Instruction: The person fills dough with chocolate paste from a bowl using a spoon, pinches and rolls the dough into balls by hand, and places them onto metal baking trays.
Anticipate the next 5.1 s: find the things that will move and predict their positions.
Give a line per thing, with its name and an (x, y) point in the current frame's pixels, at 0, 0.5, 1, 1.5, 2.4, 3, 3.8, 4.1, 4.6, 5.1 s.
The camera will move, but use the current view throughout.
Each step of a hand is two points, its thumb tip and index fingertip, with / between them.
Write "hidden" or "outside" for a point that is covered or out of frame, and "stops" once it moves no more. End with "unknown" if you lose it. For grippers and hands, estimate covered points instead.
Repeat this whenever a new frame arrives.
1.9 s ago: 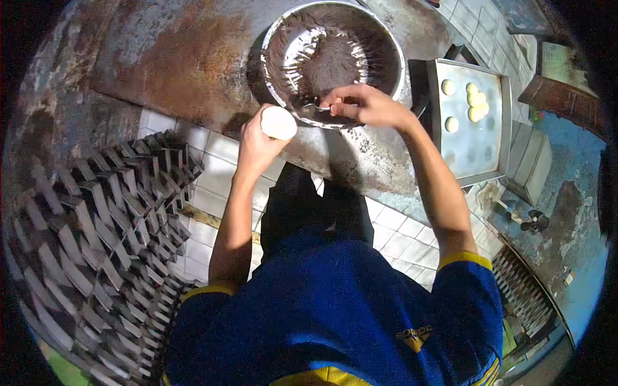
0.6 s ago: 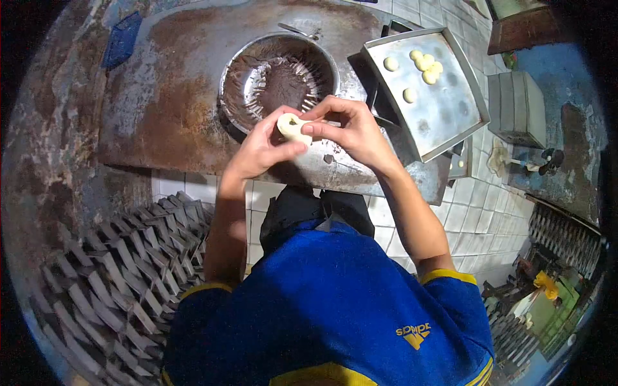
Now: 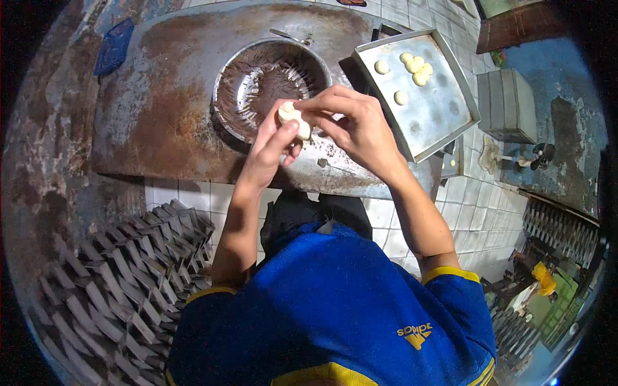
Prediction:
metal spoon: (334, 167) (334, 167) (334, 167) (334, 167) (334, 167) (334, 167) (334, 167) (316, 149) (279, 114) (287, 122)
pale dough ball: (294, 119) (331, 103) (423, 95) (440, 107) (414, 127) stops
pale dough ball: (420, 79) (420, 79) (420, 79) (420, 79) (420, 79) (426, 109) (329, 111) (290, 136) (226, 154) (219, 160)
left hand: (288, 116)/(302, 110) (336, 95)/(336, 87) (476, 110)/(469, 89) (467, 110)/(470, 88) (402, 128)/(398, 127) (404, 116)/(396, 117) (311, 88)/(317, 90) (301, 142)/(291, 120) (233, 154)/(223, 148) (231, 160)/(220, 150)
right hand: (310, 121)/(303, 104) (351, 108)/(348, 94) (443, 104)/(434, 91) (482, 134)/(479, 117) (428, 101)/(429, 93) (437, 101)/(427, 100) (322, 76)/(315, 90) (331, 151)/(336, 144) (292, 109)/(283, 105) (291, 115)/(288, 116)

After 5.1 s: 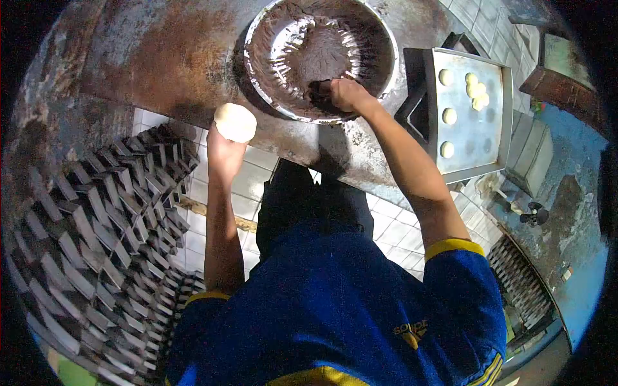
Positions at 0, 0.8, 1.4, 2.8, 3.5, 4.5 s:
metal spoon: (322, 90) (302, 117) hidden (361, 167) stops
pale dough ball: (235, 123) (286, 119) (356, 147) (497, 191) (534, 222) (471, 148)
left hand: (251, 130)/(240, 113) (300, 123)/(291, 104) (361, 167)/(370, 134) (508, 200)/(504, 169) (544, 243)/(551, 232) (464, 152)/(468, 132)
right hand: (333, 87)/(327, 85) (337, 150)/(320, 128) (359, 192)/(386, 134) (505, 214)/(509, 193) (536, 239)/(536, 226) (471, 152)/(485, 142)

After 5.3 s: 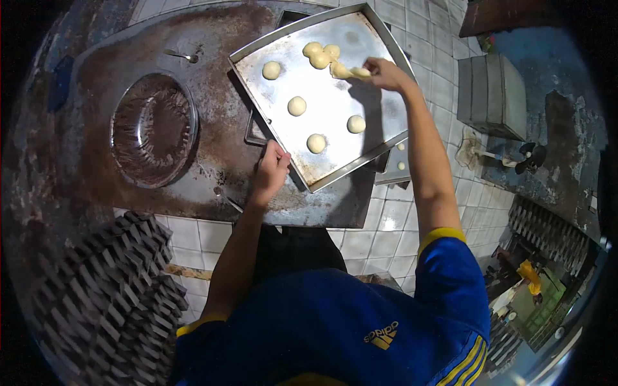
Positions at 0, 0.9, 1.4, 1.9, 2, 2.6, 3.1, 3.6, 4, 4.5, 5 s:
metal spoon: (229, 200) (229, 200) (229, 200) (189, 193) (161, 173) (176, 143) (109, 193) (123, 200) (156, 203) (195, 206) (195, 206)
pale dough ball: (360, 72) (129, 192) (127, 202) (109, 199) (108, 203) (102, 210) (107, 201) (100, 193) (117, 207) (84, 226) (77, 229)
left hand: (289, 155)/(282, 155) (110, 169)/(132, 182) (144, 198)/(143, 177) (120, 199)/(114, 192) (119, 203)/(111, 198) (115, 206)/(110, 201) (121, 199)/(116, 192) (116, 190)/(114, 182) (135, 209)/(135, 197) (108, 216)/(115, 204) (95, 213)/(105, 197)
right hand: (361, 79)/(366, 70) (128, 166)/(138, 168) (110, 194)/(121, 189) (185, 200)/(188, 193) (160, 177)/(161, 169) (179, 144)/(183, 139) (117, 188)/(116, 186) (139, 204)/(129, 195) (124, 230)/(117, 193) (95, 227)/(98, 203) (94, 219)/(90, 204)

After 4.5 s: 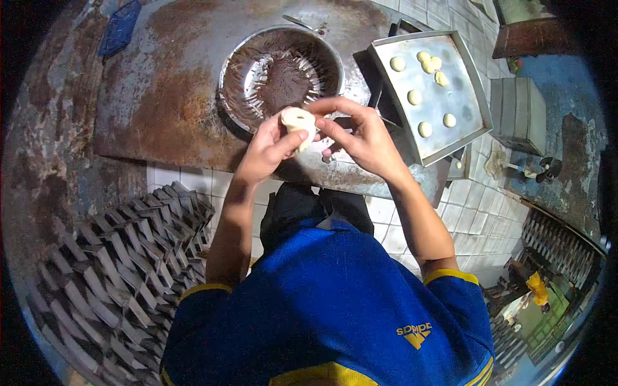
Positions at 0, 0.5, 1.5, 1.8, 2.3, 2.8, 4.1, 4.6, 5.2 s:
metal spoon: (338, 161) (338, 161) (338, 161) (338, 161) (338, 161) (338, 161) (338, 161) (335, 155) (281, 104)
pale dough ball: (298, 124) (306, 119) (423, 105) (502, 130) (493, 121) (467, 111) stops
pale dough ball: (441, 78) (441, 78) (441, 78) (441, 78) (441, 78) (441, 78) (351, 99) (282, 142) (226, 151)
left hand: (306, 131)/(311, 122) (300, 120)/(312, 108) (463, 119)/(460, 93) (529, 138)/(528, 96) (497, 128)/(499, 109) (422, 117)/(414, 92) (329, 62)/(350, 84) (291, 146)/(286, 133) (233, 148)/(227, 147)
right hand: (314, 132)/(310, 109) (319, 120)/(314, 102) (429, 106)/(432, 88) (519, 136)/(507, 114) (500, 122)/(500, 114) (465, 107)/(477, 101) (370, 57)/(360, 69) (338, 144)/(343, 141) (297, 107)/(287, 100)

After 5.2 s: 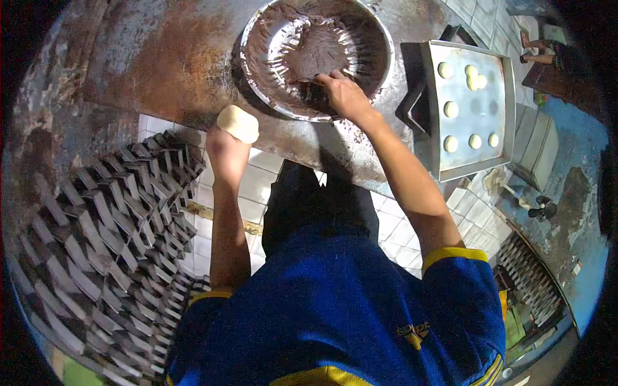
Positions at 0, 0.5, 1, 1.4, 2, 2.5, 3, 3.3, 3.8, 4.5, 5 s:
metal spoon: (313, 81) (316, 96) (311, 95) (273, 100) (347, 146) (352, 153) stops
pale dough ball: (238, 124) (226, 125) (236, 124) (252, 110) (292, 104) (341, 130) (354, 124) (358, 114) (401, 104) (498, 213) (497, 138)
left hand: (249, 126)/(241, 123) (236, 127)/(234, 122) (246, 128)/(241, 118) (269, 112)/(258, 105) (315, 116)/(305, 102) (363, 176)/(378, 133) (381, 137)/(387, 122) (388, 142)/(389, 127) (457, 150)/(449, 117) (553, 252)/(568, 226) (522, 153)/(529, 137)
right hand: (332, 89)/(321, 77) (325, 96)/(320, 94) (324, 94)/(317, 92) (298, 107)/(281, 98) (351, 161)/(358, 147) (374, 162)/(373, 137) (375, 180)/(397, 124) (413, 161)/(416, 131) (465, 157)/(454, 135) (548, 235)/(557, 210) (527, 156)/(531, 143)

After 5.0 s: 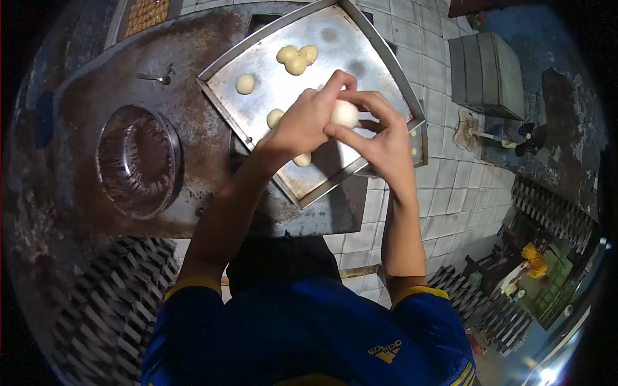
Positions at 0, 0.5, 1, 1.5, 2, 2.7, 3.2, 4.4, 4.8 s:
metal spoon: (209, 217) (209, 217) (209, 217) (209, 217) (209, 217) (211, 220) (147, 179) (102, 239) (183, 216)
pale dough ball: (344, 115) (352, 89) (359, 70) stops
pale dough ball: (308, 54) (308, 54) (302, 57) (282, 150) (127, 220) (128, 230) (118, 238) (111, 234) (121, 222)
left hand: (351, 122)/(349, 85) (273, 136)/(263, 99) (276, 162)/(262, 125) (240, 139)/(259, 136) (81, 226)/(104, 234) (127, 239)/(123, 229) (116, 242)/(115, 234) (108, 242)/(101, 234) (119, 232)/(119, 225)
right hand: (331, 130)/(341, 98) (343, 74)/(354, 50) (309, 61)/(300, 51) (278, 162)/(278, 147) (95, 209)/(106, 210) (209, 223)/(211, 214) (151, 174)/(146, 172) (114, 245)/(98, 244) (187, 227)/(186, 219)

